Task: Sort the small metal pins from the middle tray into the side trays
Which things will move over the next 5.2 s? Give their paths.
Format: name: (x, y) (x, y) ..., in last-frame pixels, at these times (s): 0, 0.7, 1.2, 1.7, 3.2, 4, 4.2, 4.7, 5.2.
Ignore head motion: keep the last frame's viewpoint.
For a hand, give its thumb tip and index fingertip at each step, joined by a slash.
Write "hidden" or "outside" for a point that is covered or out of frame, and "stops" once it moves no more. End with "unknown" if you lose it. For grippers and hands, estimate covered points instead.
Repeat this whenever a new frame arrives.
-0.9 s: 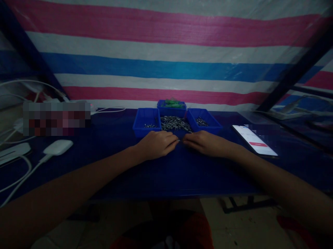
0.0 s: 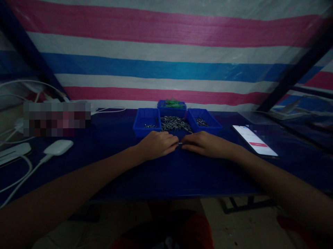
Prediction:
left hand: (176, 146)/(174, 144) (175, 146)/(173, 146) (175, 147)/(171, 146) (175, 148)/(171, 146) (175, 146)/(172, 145) (178, 146)/(178, 143) (177, 147)/(181, 144) (178, 152)/(180, 150) (176, 153)/(176, 153)

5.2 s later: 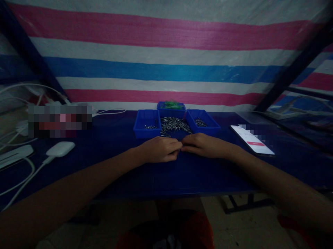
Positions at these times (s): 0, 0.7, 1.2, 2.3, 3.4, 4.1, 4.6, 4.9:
left hand: (176, 153)/(176, 153) (175, 146)/(175, 145) (175, 146)/(174, 147) (177, 142)/(172, 143) (176, 141)/(173, 142) (179, 150)/(183, 147) (177, 147)/(173, 146) (177, 147)/(172, 146)
right hand: (183, 151)/(184, 152) (184, 145)/(185, 149) (185, 145)/(185, 146) (185, 141)/(189, 145) (185, 142)/(189, 146) (184, 147)/(185, 150) stops

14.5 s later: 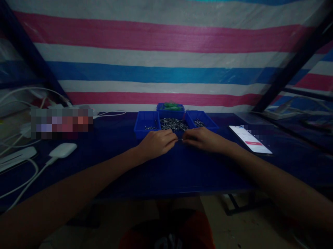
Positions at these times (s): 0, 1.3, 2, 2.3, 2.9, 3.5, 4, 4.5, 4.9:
right hand: (185, 142)/(184, 143) (177, 143)/(176, 142) (176, 140)/(174, 140) (176, 140)/(172, 138) (180, 142)/(180, 145) stops

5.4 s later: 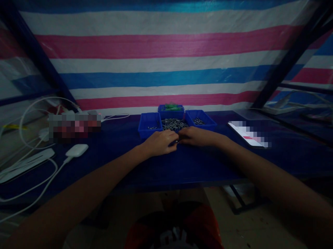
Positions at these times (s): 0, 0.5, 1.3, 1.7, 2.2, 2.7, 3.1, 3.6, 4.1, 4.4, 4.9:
small metal pin: (177, 142) (176, 139) (177, 139) (176, 138) (176, 138) (176, 137) (176, 136) (175, 135) (176, 136) stops
left hand: (175, 144)/(175, 143) (174, 141)/(171, 141) (172, 141)/(170, 142) (172, 141)/(169, 141) (172, 139)/(169, 139) (174, 139)/(169, 140) (172, 138)/(168, 138) (172, 138)/(169, 138) (172, 138)/(168, 139) (175, 138)/(172, 139) (175, 140)/(175, 138)
right hand: (181, 142)/(180, 142) (179, 141)/(178, 142) (183, 140)/(182, 142) (181, 140)/(180, 140) (182, 139)/(182, 140) (181, 139)/(181, 141) (181, 137)/(181, 138) (180, 135)/(180, 137) (181, 137)/(182, 140) (181, 139)/(182, 142) (179, 140)/(179, 143)

